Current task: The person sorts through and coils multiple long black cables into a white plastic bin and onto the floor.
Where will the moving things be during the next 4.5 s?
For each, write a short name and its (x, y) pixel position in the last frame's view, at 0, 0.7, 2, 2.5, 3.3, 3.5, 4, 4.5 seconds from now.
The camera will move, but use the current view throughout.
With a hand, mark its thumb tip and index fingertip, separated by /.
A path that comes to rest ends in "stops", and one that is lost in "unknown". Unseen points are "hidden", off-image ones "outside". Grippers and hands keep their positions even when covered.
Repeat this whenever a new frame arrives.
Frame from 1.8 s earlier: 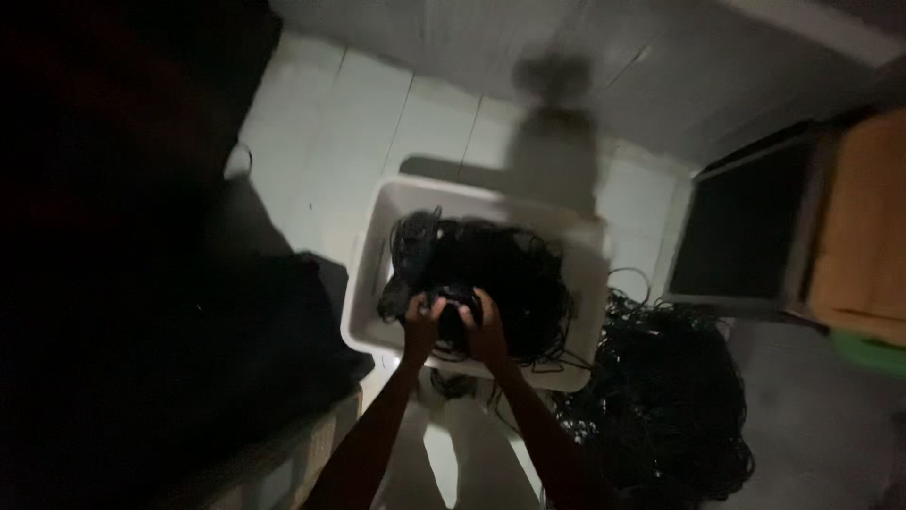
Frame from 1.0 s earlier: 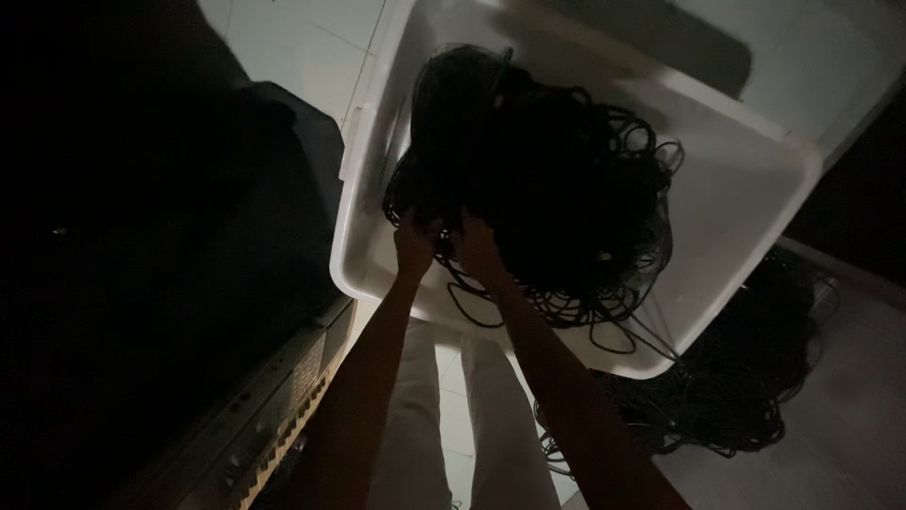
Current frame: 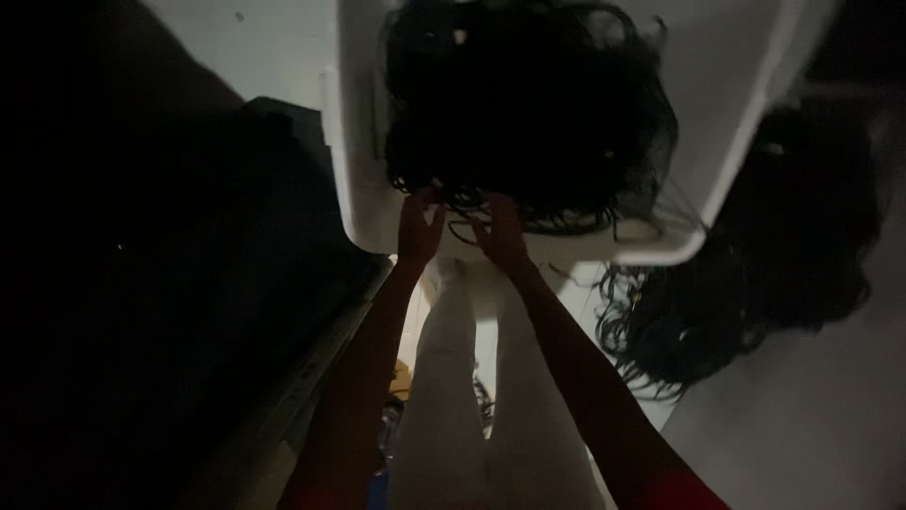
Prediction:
black cable with plug: (494, 252) (494, 252) (494, 252) (518, 266) (554, 470) (573, 475) (636, 506) (651, 469)
left hand: (441, 209)/(431, 191) (505, 329)/(502, 322) (514, 289)/(517, 275) (512, 309)/(516, 297) (603, 482)/(591, 474) (630, 502)/(621, 500) outside outside
right hand: (471, 220)/(483, 189) (522, 343)/(524, 336) (530, 283)/(533, 265) (527, 306)/(528, 310) outside/(688, 508) outside/(628, 502) outside outside

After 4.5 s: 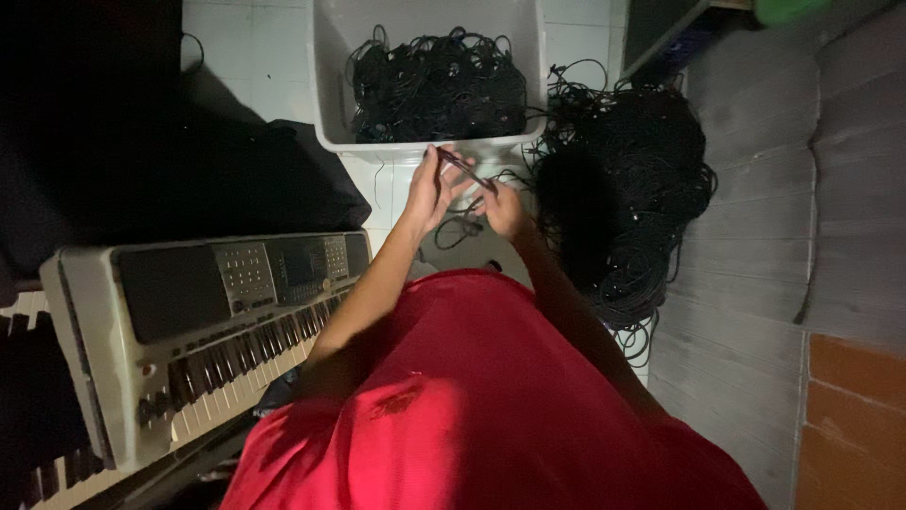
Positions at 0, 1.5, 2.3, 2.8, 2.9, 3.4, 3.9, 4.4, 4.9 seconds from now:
black cable with plug: (466, 176) (466, 189) (453, 219) (476, 181) (477, 184) (469, 198) (458, 203) (466, 202) (483, 193)
left hand: (432, 149)/(454, 154) (465, 166)/(468, 181) (449, 166)/(458, 185) (463, 186)/(459, 220) (466, 191)/(458, 227) (466, 224)/(459, 218) (456, 205)/(451, 193) (456, 178)/(464, 191) (478, 224)/(469, 225)
right hand: (483, 185)/(480, 189) (469, 195)/(459, 204) (444, 225)/(436, 229) (489, 144)/(481, 137) (493, 142)/(487, 145) (469, 184)/(467, 177) (449, 214)/(453, 225) (472, 203)/(476, 214) (506, 155)/(498, 169)

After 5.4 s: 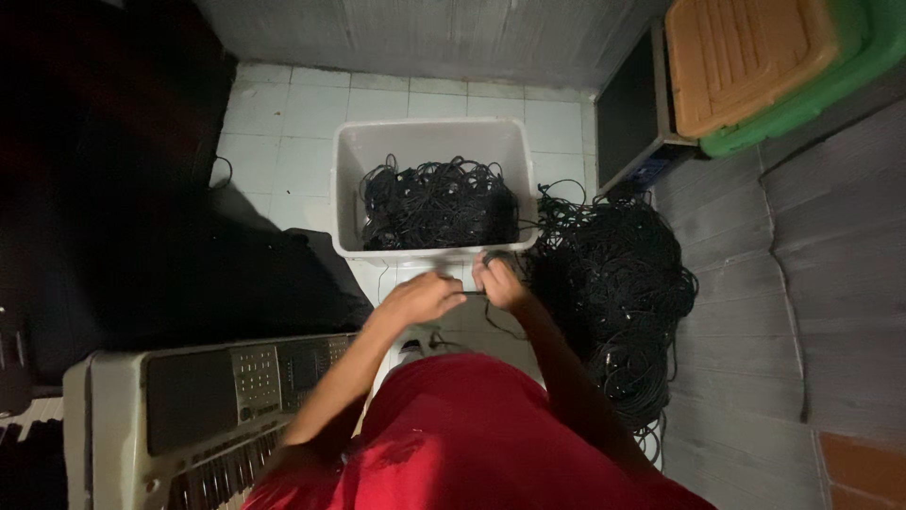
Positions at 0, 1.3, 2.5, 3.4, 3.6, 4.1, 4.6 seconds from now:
black cable with plug: (484, 279) (483, 274) (467, 288) (489, 261) (480, 265) (465, 298) (488, 260)
left hand: (465, 302)/(458, 297) (467, 288)/(468, 304) (455, 252)/(455, 258) (475, 301)/(467, 306) (468, 301)/(459, 298) (456, 278)/(454, 272) (456, 275)/(456, 297)
right hand: (481, 267)/(481, 276) (508, 234)/(495, 259) (487, 260)/(465, 300) (487, 229)/(483, 254) (468, 245)/(473, 273) (468, 270)/(458, 305) (502, 228)/(491, 250)

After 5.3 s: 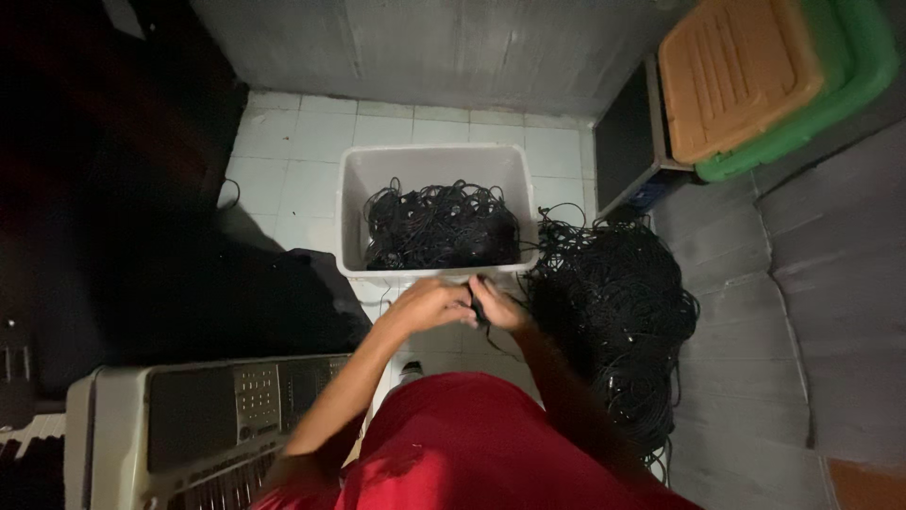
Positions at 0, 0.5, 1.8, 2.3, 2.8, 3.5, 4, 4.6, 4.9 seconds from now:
black cable with plug: (478, 302) (469, 292) (464, 313) (471, 299) (467, 284) (414, 243) (425, 204) (418, 221) (419, 248)
left hand: (473, 314)/(468, 308) (458, 262)/(460, 266) (474, 287)/(465, 282) (458, 260)/(459, 275) (442, 258)/(468, 266) (405, 224)/(409, 230) (410, 189)/(414, 194) (405, 211)/(405, 220) (410, 242)/(407, 245)
right hand: (475, 277)/(463, 304) (472, 276)/(468, 299) (478, 278)/(459, 324) (470, 297)/(470, 314) (480, 283)/(478, 297) (434, 229)/(422, 245) (434, 210)/(443, 194) (425, 217)/(435, 206) (422, 244)/(431, 235)

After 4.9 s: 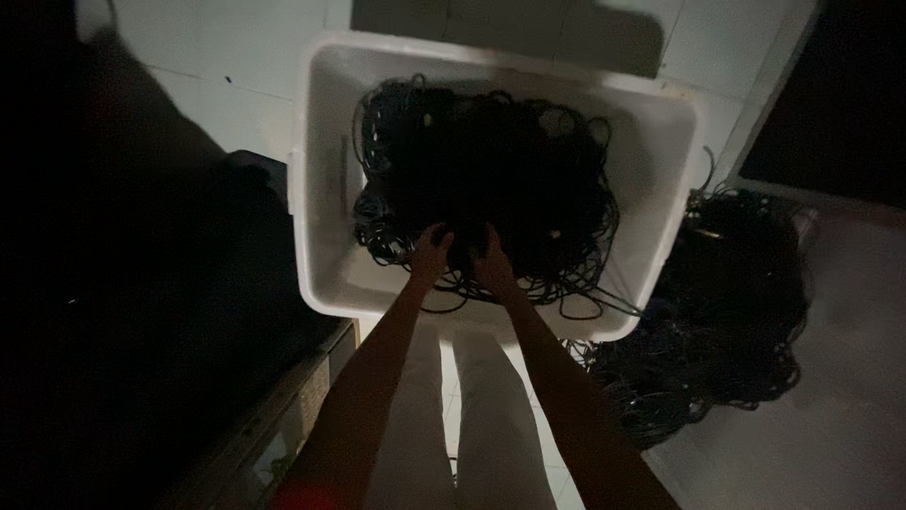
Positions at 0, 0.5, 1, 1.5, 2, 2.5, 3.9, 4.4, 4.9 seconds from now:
large black cable coil with metal connector: hidden hidden hidden hidden hidden hidden (609, 484) outside outside
left hand: (452, 236)/(446, 227) (450, 253)/(442, 236) (454, 314)/(455, 304) (503, 388)/(499, 380) (534, 445)/(525, 439) (575, 454)/(570, 443) (639, 475)/(630, 463) outside outside
right hand: (471, 246)/(490, 221) (467, 256)/(482, 237) (463, 321)/(472, 306) (488, 408)/(495, 399) (524, 473)/(528, 464) (556, 477)/(559, 466) (629, 499)/(609, 484) outside outside

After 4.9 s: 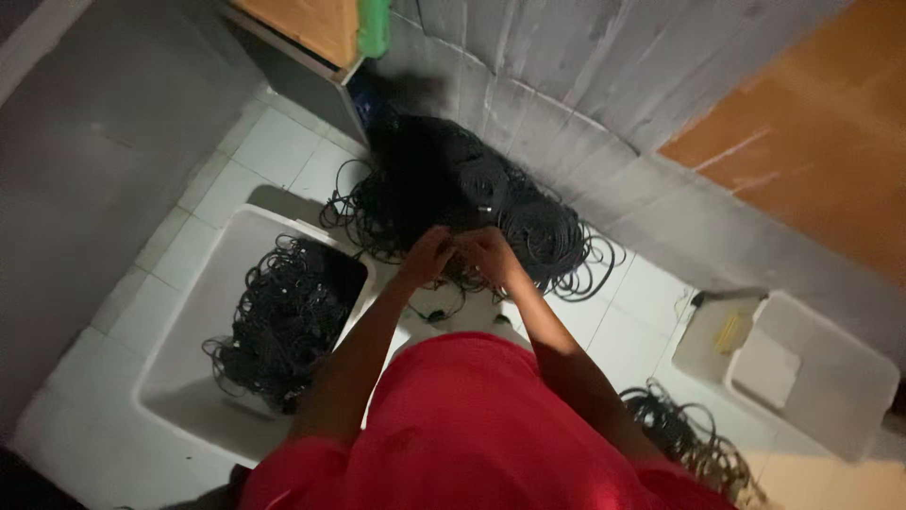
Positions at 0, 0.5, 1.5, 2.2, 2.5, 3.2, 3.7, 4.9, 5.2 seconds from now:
large black cable coil with metal connector: (450, 275) (451, 268) (409, 346) (355, 410) (352, 409) (344, 402) (331, 402) (346, 400) (343, 411)
left hand: (454, 247)/(453, 239) (464, 261)/(453, 246) (399, 354)/(386, 348) (348, 420)/(337, 408) (349, 413)/(343, 405) (371, 424)/(329, 410) (397, 412)/(323, 408) (339, 432)/(333, 401) (338, 448)/(328, 413)
right hand: (460, 239)/(464, 258) (462, 246)/(473, 267) (393, 283)/(376, 277) (358, 409)/(313, 367) (372, 421)/(326, 398) (352, 409)/(324, 392) (331, 413)/(307, 394) (350, 410)/(341, 409) (351, 420)/(348, 413)

